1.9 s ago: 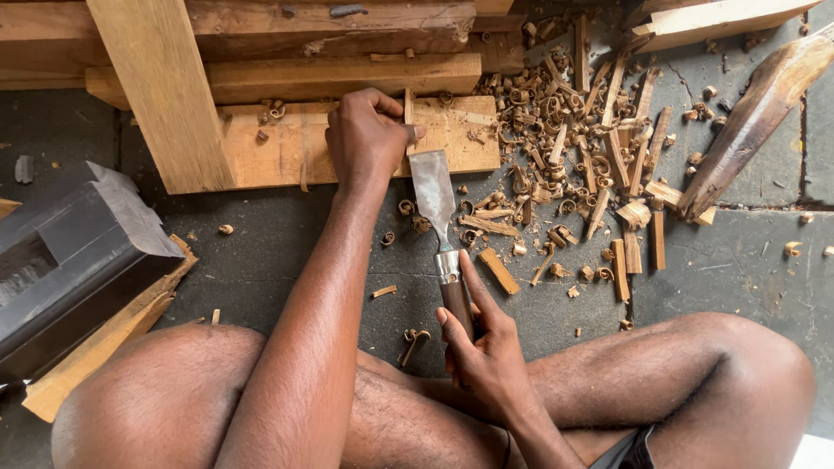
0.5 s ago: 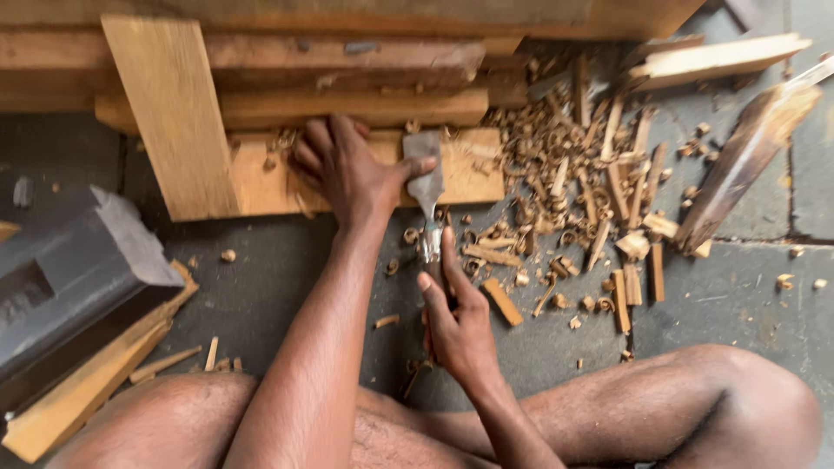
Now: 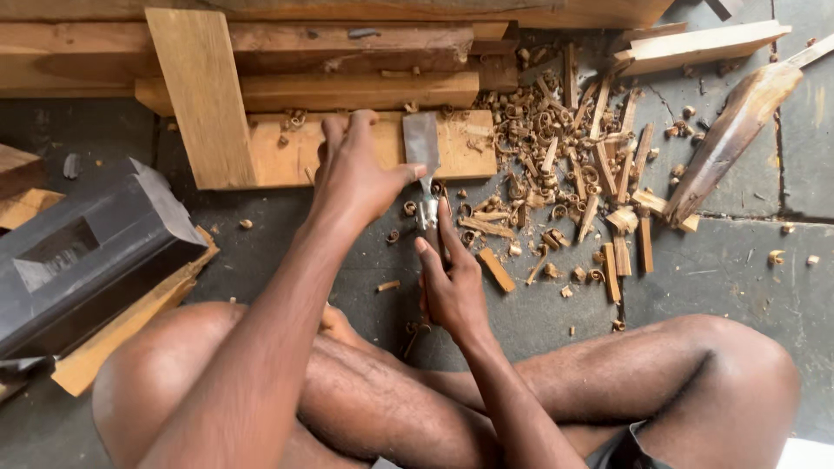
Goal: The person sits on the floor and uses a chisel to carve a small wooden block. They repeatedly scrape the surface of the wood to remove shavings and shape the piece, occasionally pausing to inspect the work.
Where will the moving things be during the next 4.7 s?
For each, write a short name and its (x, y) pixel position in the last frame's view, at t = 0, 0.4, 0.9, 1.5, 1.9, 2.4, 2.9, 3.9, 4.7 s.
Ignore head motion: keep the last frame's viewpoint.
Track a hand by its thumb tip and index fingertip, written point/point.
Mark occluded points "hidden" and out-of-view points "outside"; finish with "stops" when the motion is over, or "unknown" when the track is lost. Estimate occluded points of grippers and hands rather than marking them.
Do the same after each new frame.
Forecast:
wide chisel with dark wooden handle: (427, 206) (435, 212) (475, 256) (445, 262) (446, 264) (443, 264) (443, 261) (494, 215) (440, 262)
small thin wooden stick: hidden hidden (418, 157) (413, 143) stops
left hand: (420, 179)/(370, 124) outside (421, 130)/(403, 133) (422, 141)/(405, 138) (427, 140)/(410, 137) (423, 139)/(410, 137) (432, 142)/(408, 130) (406, 143)/(379, 118) (431, 151)/(402, 134)
right hand: (420, 250)/(449, 204) (425, 248)/(455, 206) (464, 302)/(494, 252) (441, 306)/(464, 252) (444, 304)/(463, 250) (440, 305)/(461, 254) (442, 302)/(459, 251) (474, 249)/(506, 202) (439, 298)/(455, 248)

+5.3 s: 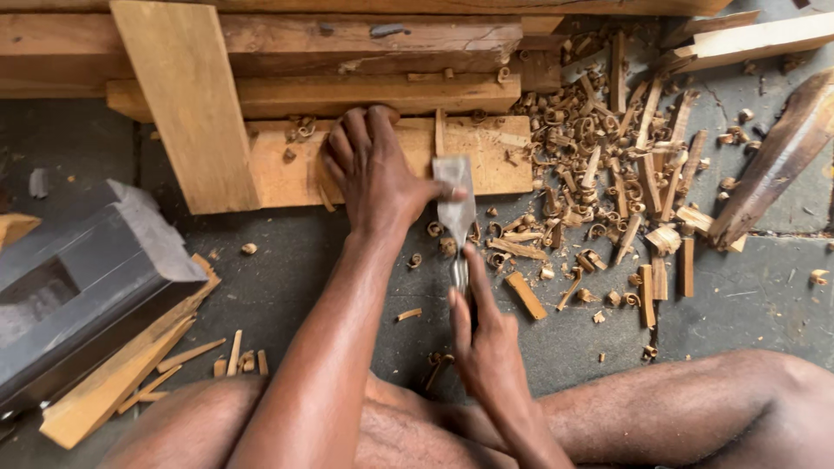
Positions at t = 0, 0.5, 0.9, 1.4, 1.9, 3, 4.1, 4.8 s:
wide chisel with dark wooden handle: (460, 258) (450, 211) (487, 268) (458, 273) (457, 253) (512, 261) (463, 274) (463, 273)
small thin wooden stick: (440, 137) (434, 140) (430, 142) (433, 135) (442, 136) (418, 158) (430, 138) (430, 134)
left hand: (459, 192)/(379, 124) (422, 148)/(377, 103) (436, 127)/(420, 127) (443, 133)/(414, 129) (462, 179)/(397, 139) (414, 151)/(406, 141) (412, 133)/(417, 139) (448, 193)/(388, 117)
right hand: (451, 290)/(473, 235) (442, 237)/(473, 188) (477, 308)/(505, 247) (453, 310)/(476, 255) (450, 286)/(474, 235) (501, 298)/(526, 247) (456, 318)/(477, 257) (460, 309)/(477, 252)

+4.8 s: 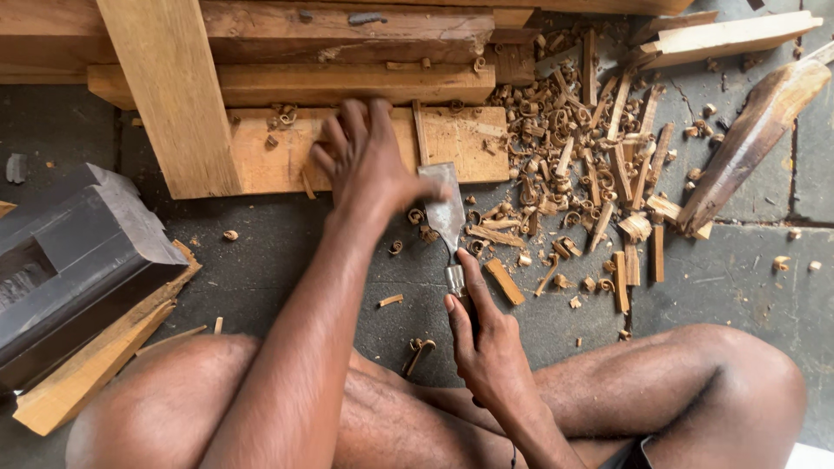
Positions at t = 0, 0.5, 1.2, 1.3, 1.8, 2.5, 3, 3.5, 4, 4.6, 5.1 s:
wide chisel with dark wooden handle: (453, 264) (449, 224) (516, 255) (513, 259) (498, 254) (434, 258) (434, 256) (449, 256) (456, 252) (446, 208) (495, 218)
left hand: (440, 188)/(382, 112) (446, 160)/(365, 115) (405, 147)/(428, 128) (413, 155)/(422, 140) (416, 146)/(403, 141) (423, 135)/(399, 133) (432, 134)/(407, 140) (427, 134)/(402, 128) (448, 190)/(397, 112) (444, 145)/(375, 119) (423, 121)/(392, 94)
right hand: (450, 300)/(467, 244) (443, 262)/(460, 214) (508, 287)/(526, 239) (506, 287)/(522, 244) (489, 292)/(514, 242) (428, 296)/(449, 244) (428, 291)/(451, 243) (444, 290)/(463, 242) (456, 280)/(470, 232) (441, 243)/(460, 198) (481, 247)/(497, 206)

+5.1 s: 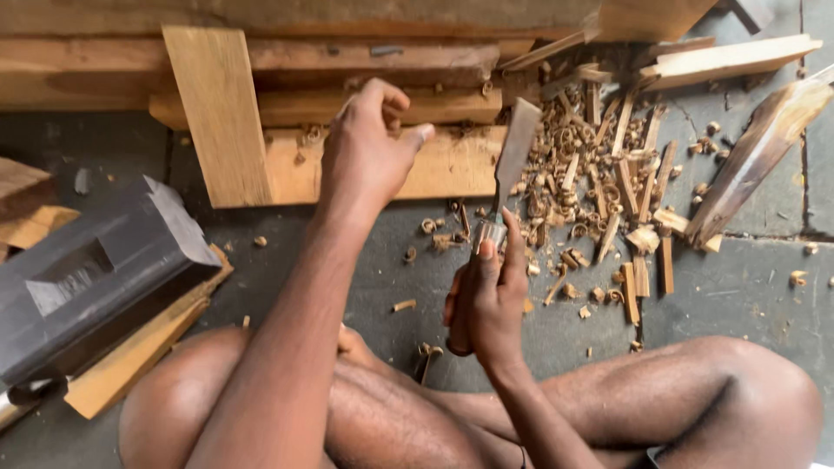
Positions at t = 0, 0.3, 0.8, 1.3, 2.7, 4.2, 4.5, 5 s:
wide chisel with dark wooden handle: (494, 224) (500, 285) (512, 272) (507, 268) (513, 252) (450, 251) (451, 245) (450, 233)
small thin wooden stick: hidden hidden hidden (602, 104) (491, 156) (420, 152) (422, 144) (424, 136)
left hand: (426, 137)/(399, 114) (465, 139)/(450, 125) (577, 100)/(573, 86) (582, 131)/(592, 92) (511, 167)/(511, 143) (427, 136)/(415, 136) (429, 152)/(412, 145) (449, 194)/(416, 186)
right hand: (481, 250)/(496, 213) (498, 310)/(504, 275) (512, 293)/(515, 263) (509, 290)/(508, 263) (513, 275)/(513, 242) (446, 282)/(457, 236) (448, 272)/(459, 227) (449, 261)/(460, 217)

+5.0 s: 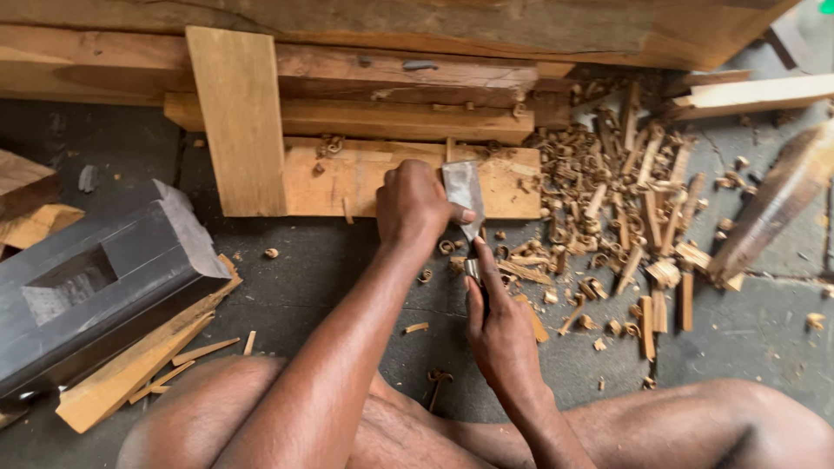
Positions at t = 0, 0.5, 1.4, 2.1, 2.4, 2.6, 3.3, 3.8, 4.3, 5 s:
wide chisel with dark wooden handle: (472, 255) (471, 233) (600, 272) (579, 265) (562, 267) (557, 267) (521, 271) (483, 278) (478, 270) (465, 222)
small thin wooden stick: (451, 152) (495, 148) (584, 140) (575, 223) (569, 203) (594, 189) (471, 172) (466, 156) stops
left hand: (472, 213)/(439, 204) (468, 155)/(432, 162) (570, 151)/(558, 119) (528, 217)/(526, 198) (526, 202)/(524, 164) (541, 199)/(552, 158) (456, 171)/(437, 154) (467, 160)/(436, 160) (478, 224)/(411, 138) (468, 168)/(410, 137)
right hand: (469, 285)/(483, 239) (465, 246)/(493, 202) (594, 296)/(604, 264) (571, 290)/(581, 254) (552, 290)/(566, 255) (548, 295)/(563, 258) (516, 305)/(539, 258) (476, 310)/(496, 261) (474, 297)/(491, 251) (454, 245)/(479, 204)

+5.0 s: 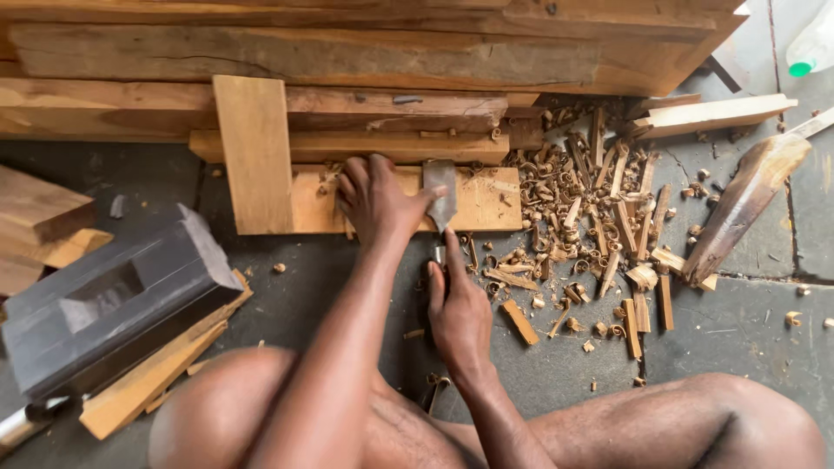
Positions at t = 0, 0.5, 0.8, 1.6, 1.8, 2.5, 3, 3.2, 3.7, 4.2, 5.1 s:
wide chisel with dark wooden handle: (440, 244) (460, 299) (458, 288) (450, 253) (457, 302) (463, 307) (463, 291) (460, 262) (435, 227) (523, 290) (502, 292)
left hand: (442, 194)/(387, 168) (405, 60)/(359, 43) (405, 48)/(372, 45) (363, 36)/(338, 37) (424, 129)/(414, 134) (441, 191)/(425, 189) (464, 234)/(400, 170) (458, 202)/(400, 174) (436, 178)/(375, 127) (413, 185)/(426, 179) (434, 194)/(424, 183)
right hand: (431, 265)/(453, 226) (453, 328)/(472, 280) (453, 318)/(468, 273) (443, 278)/(460, 235) (451, 325)/(468, 276) (456, 329)/(465, 283) (455, 311)/(463, 268) (453, 278)/(459, 237) (426, 237)/(441, 197) (509, 319)/(541, 264) (493, 328)/(511, 268)

